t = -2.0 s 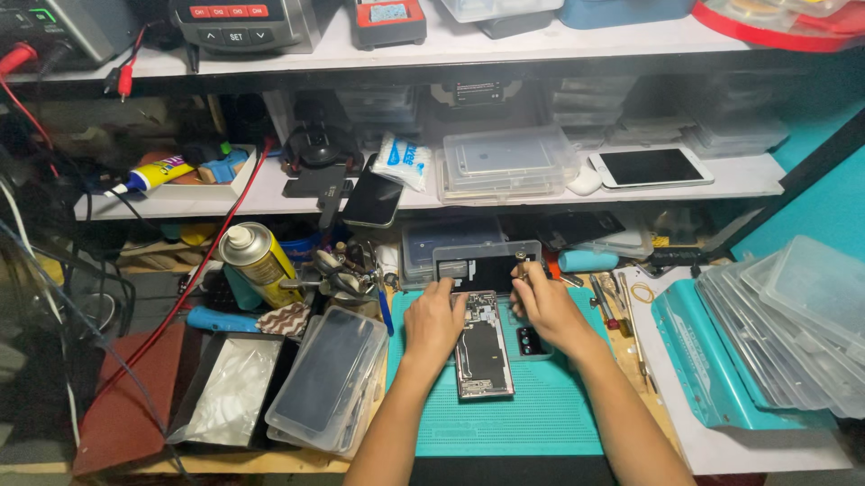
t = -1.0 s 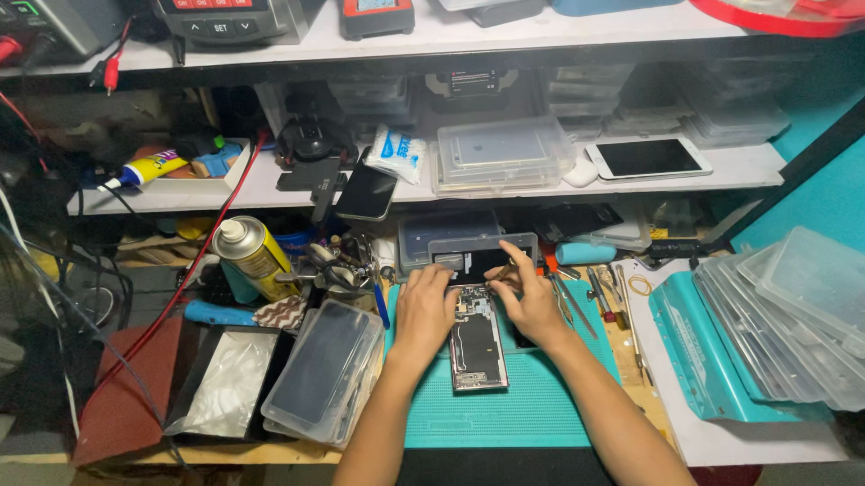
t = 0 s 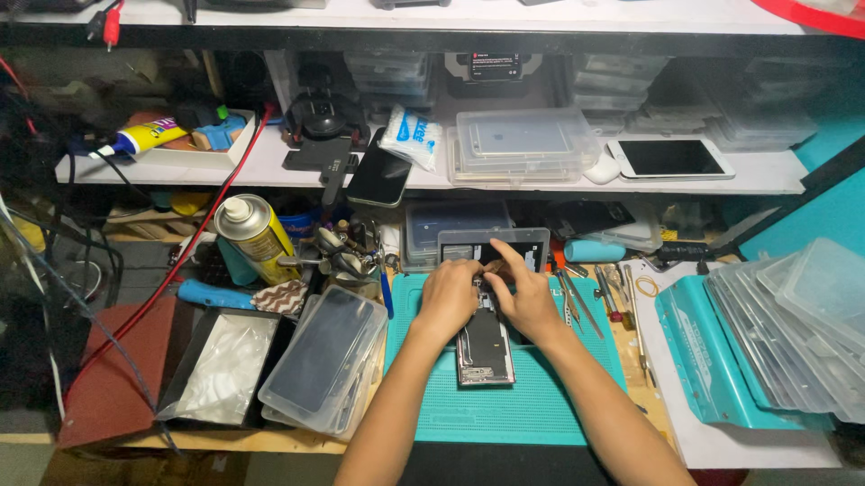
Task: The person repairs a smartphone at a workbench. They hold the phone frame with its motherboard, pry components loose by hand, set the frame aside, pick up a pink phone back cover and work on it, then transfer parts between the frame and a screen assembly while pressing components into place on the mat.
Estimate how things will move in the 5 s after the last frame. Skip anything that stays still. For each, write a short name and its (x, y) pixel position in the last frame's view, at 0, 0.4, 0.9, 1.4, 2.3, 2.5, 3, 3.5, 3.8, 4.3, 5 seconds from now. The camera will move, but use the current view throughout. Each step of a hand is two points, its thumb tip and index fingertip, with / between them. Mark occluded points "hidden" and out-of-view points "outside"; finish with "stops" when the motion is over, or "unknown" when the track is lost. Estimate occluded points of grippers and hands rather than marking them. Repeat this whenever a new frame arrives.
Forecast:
left hand: (471, 288)/(480, 271) (474, 277)/(480, 270) (475, 273)/(480, 268) (473, 272)/(476, 266) (468, 268)/(478, 261) (467, 269)/(479, 260) (470, 267)/(474, 261) (466, 271)/(470, 261) (472, 269)/(474, 263) (470, 268)/(475, 261) (467, 264)/(470, 257)
right hand: (488, 276)/(495, 239) (487, 274)/(494, 236) (489, 269)/(489, 238) (495, 265)/(493, 238) (479, 270)/(477, 242) (483, 266)/(484, 236) stops

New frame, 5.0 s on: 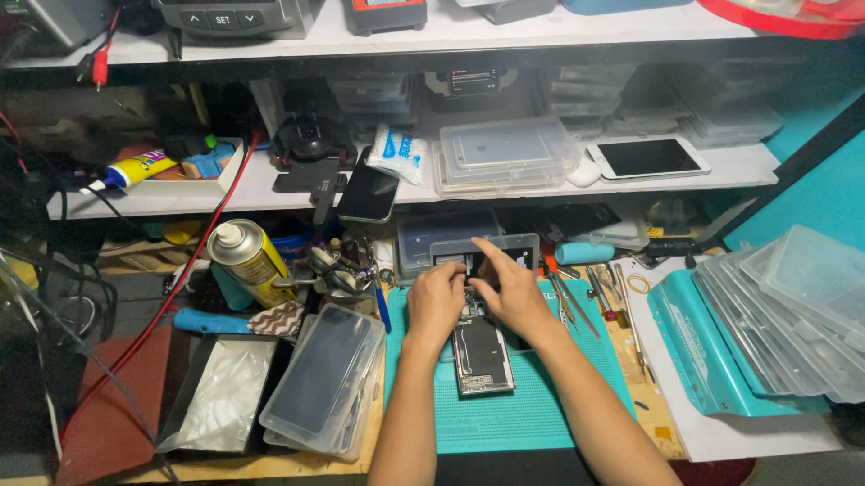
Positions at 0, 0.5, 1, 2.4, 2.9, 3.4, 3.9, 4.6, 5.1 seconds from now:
left hand: (461, 274)/(463, 267) (459, 270)/(457, 264) (462, 280)/(461, 271) (471, 290)/(474, 278) stops
right hand: (476, 285)/(477, 239) (476, 285)/(477, 239) (480, 284)/(485, 235) (485, 285)/(492, 241) (481, 291)/(484, 252) (472, 290)/(470, 258) (478, 286)/(472, 256) (477, 287)/(474, 255) (481, 287)/(480, 256)

